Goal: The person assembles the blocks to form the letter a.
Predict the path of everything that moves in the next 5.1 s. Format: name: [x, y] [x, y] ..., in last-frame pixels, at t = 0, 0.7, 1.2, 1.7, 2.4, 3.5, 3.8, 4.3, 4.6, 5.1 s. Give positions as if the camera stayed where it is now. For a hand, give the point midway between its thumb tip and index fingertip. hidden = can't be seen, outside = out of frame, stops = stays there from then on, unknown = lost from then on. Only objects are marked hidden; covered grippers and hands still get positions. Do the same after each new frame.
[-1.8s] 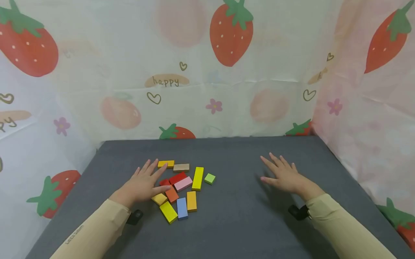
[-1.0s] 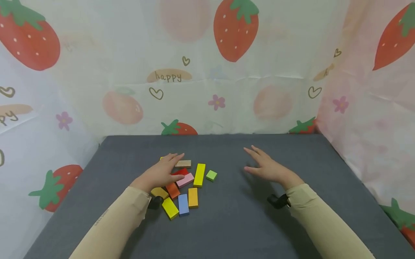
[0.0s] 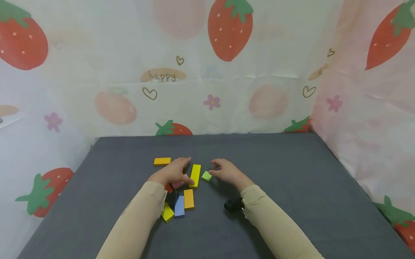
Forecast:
long yellow block: [195, 176] [196, 176] [194, 176] [194, 176] [194, 175] [202, 170] [208, 168] [226, 167] [233, 167] [237, 169]
small green block: [206, 176] [206, 176] [206, 176] [206, 177] [204, 178] [213, 174] [223, 172] [236, 174] [242, 178] [242, 184]
left hand: [192, 167] [195, 170] [194, 171] [194, 168] [196, 169] [201, 159] [206, 158] [222, 157] [229, 157] [231, 157]
right hand: [207, 165] [203, 173] [202, 173] [202, 174] [200, 176] [211, 171] [220, 169] [233, 170] [238, 173] [239, 180]

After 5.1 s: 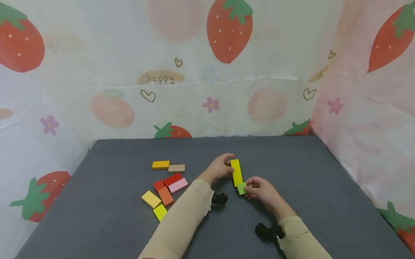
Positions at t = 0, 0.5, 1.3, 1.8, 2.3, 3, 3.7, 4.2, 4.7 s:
left hand: [231, 160] [232, 164] [234, 166] [234, 168] [231, 167] [231, 168] [231, 169] [231, 168] [224, 166]

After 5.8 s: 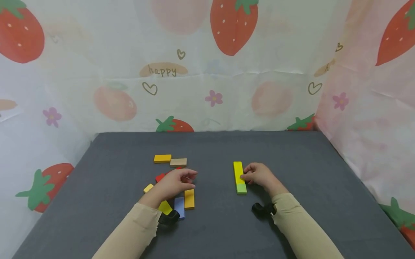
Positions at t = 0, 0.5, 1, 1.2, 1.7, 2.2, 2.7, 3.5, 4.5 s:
orange-yellow block: [189, 199] [189, 199] [189, 198] [189, 198] [188, 198] [188, 191] [191, 183] [205, 161] [218, 161]
left hand: [195, 177] [190, 187] [191, 192] [191, 193] [191, 190] [188, 181] [188, 174] [202, 156] [213, 156]

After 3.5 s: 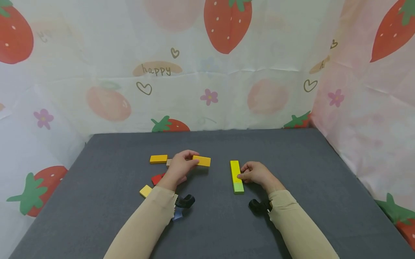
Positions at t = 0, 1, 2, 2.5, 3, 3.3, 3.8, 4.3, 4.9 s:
orange-yellow block: [202, 161] [214, 161] [219, 161] stops
left hand: [198, 156] [209, 156] [212, 158] [214, 159] [213, 159] [213, 159] [213, 159] [201, 154] [176, 154]

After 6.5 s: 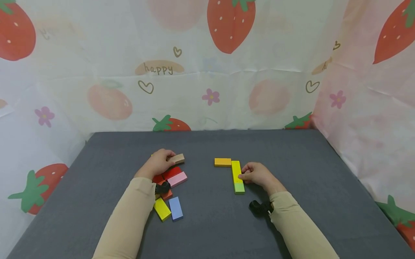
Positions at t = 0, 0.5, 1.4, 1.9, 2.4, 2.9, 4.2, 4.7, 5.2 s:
tan wooden block: [176, 159] [181, 159] [201, 158] [205, 161] stops
left hand: [176, 158] [180, 156] [199, 153] [202, 157] [203, 160] [204, 159] [205, 159] [200, 157] [183, 151]

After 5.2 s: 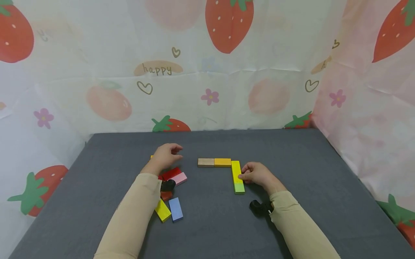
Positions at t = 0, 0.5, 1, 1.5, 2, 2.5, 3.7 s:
orange-yellow block: [152, 157] [152, 157] [161, 158] [162, 157] [161, 157] [165, 158] [179, 157]
left hand: [182, 151] [167, 151] [160, 154] [160, 155] [160, 156] [164, 155] [178, 155]

